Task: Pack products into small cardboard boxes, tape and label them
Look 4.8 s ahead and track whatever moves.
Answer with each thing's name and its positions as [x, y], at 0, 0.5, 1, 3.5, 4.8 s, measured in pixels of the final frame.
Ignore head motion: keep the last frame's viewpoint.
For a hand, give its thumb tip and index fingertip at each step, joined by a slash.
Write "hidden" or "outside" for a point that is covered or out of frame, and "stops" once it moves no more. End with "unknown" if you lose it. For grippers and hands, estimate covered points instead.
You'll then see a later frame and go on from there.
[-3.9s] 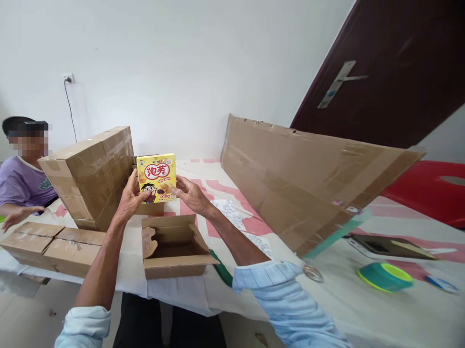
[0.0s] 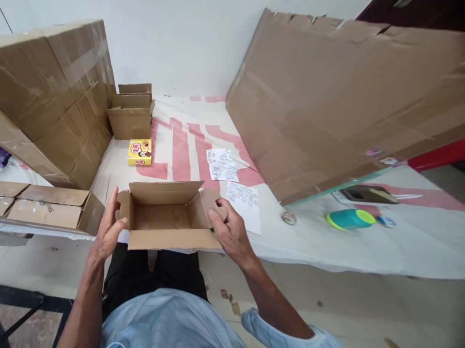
empty open cardboard box: [169, 217] [166, 210] [171, 207] [141, 173] [138, 147]
left hand: [129, 218]/[119, 187] [119, 215]/[118, 198] [124, 179]/[119, 171] [107, 157]/[109, 157] [137, 90]/[132, 97]
right hand: [207, 209]/[207, 200] [213, 234]/[197, 198] [191, 231]/[198, 194] [160, 191]/[164, 158] [153, 164]/[160, 137]

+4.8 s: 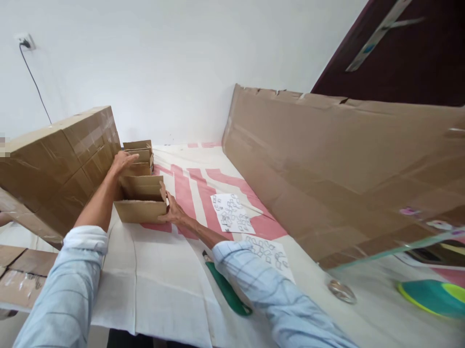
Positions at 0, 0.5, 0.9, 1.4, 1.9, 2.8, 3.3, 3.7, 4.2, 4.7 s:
empty open cardboard box: [142, 200] [134, 186] stops
green utility knife: [227, 287] [227, 287] [218, 272] [225, 287] [222, 285] [222, 283] [223, 285] [230, 296] [227, 297] hidden
small taped cardboard box: [26, 277] [26, 277] [26, 277] [26, 277] [52, 311] [113, 334] [130, 304] [119, 328] [116, 332] [131, 311]
left hand: [140, 153]/[135, 158] [149, 208]/[149, 215] [148, 198]/[147, 204] [171, 228]/[162, 207] [58, 331]/[85, 262] [134, 297]/[122, 243] [119, 324]/[112, 261] [137, 333]/[116, 270] [141, 336]/[120, 283] [133, 335]/[114, 295]
right hand: [157, 218]/[163, 188] [153, 212]/[152, 198] [216, 276]/[209, 263] [218, 296]/[217, 277] [222, 297]/[219, 282] [223, 292]/[221, 282] [223, 294]/[221, 284] [222, 296]/[221, 286] [219, 295]/[218, 287] [198, 299]/[197, 290]

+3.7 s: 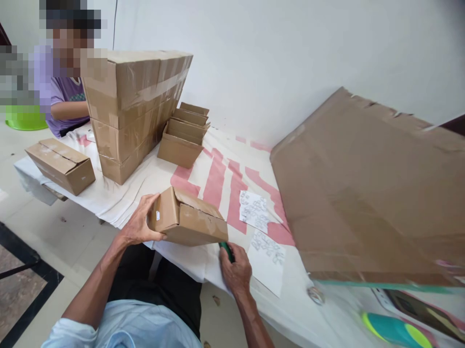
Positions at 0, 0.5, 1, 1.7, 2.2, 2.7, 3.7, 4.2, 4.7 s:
green utility knife: [228, 251] [227, 250] hidden hidden [239, 245] stops
small taped cardboard box: [187, 218] [187, 219] [185, 217] [185, 217] [170, 207] hidden hidden hidden hidden
left hand: [165, 238]/[162, 195] [170, 240]/[163, 204] [163, 237]/[152, 211] [158, 237]/[151, 203] [126, 212]/[127, 182] unknown
right hand: [223, 248]/[223, 243] [222, 247]/[222, 243] [213, 240]/[211, 236] [210, 239]/[208, 234] [208, 234]/[206, 223] [198, 228]/[195, 216] [189, 212]/[184, 209] [190, 211]/[185, 215] [188, 210]/[183, 220]

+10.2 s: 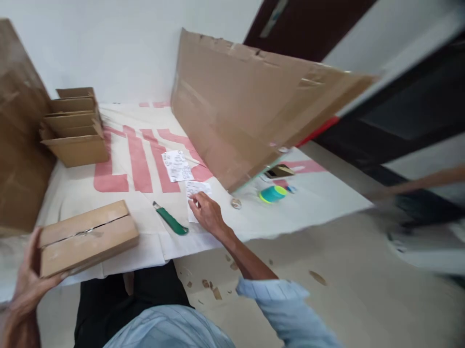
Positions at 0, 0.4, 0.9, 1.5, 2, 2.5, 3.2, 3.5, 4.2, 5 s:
green utility knife: [171, 219] [170, 224] [171, 228] [169, 226] [172, 226] [161, 212] [92, 236] [93, 229] [164, 232] [165, 242]
small taped cardboard box: hidden [109, 237] [110, 240] [111, 241] [112, 239] [105, 243] [103, 248] [104, 246] [101, 236] [96, 239]
right hand: [193, 201]/[190, 201] [171, 230]/[174, 223] [171, 231]/[170, 225] [170, 230]/[169, 224] [172, 231]/[170, 224] [166, 219]/[161, 213] [91, 235]/[96, 238] [92, 227]/[102, 232] [165, 224]/[163, 220] [125, 261]/[118, 258]

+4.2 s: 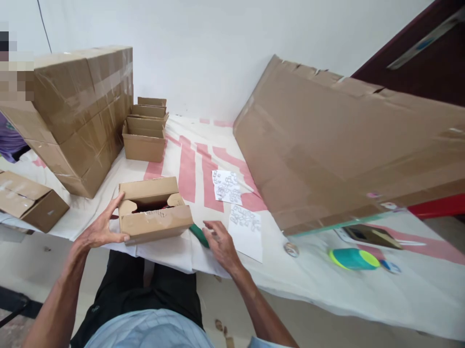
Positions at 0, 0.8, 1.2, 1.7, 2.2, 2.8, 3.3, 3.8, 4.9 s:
green utility knife: [199, 235] [206, 241] [211, 245] stops
small taped cardboard box: [154, 212] [151, 212] [152, 219] [153, 220] [154, 221] [158, 221] [157, 221] [165, 226] [165, 226]
red snack packet: hidden [153, 221] [153, 221] [153, 221] [154, 222] [155, 221] [160, 210] [168, 186] [154, 153]
left hand: [129, 235]/[124, 192] [130, 243]/[124, 195] stops
right hand: [204, 227]/[201, 224] [171, 238]/[165, 234] [159, 233]/[166, 246] [167, 222]/[161, 218] [166, 212]/[168, 214] [168, 217]/[167, 212] [173, 200]/[175, 205] [192, 172]/[185, 173] [173, 161]/[180, 163]

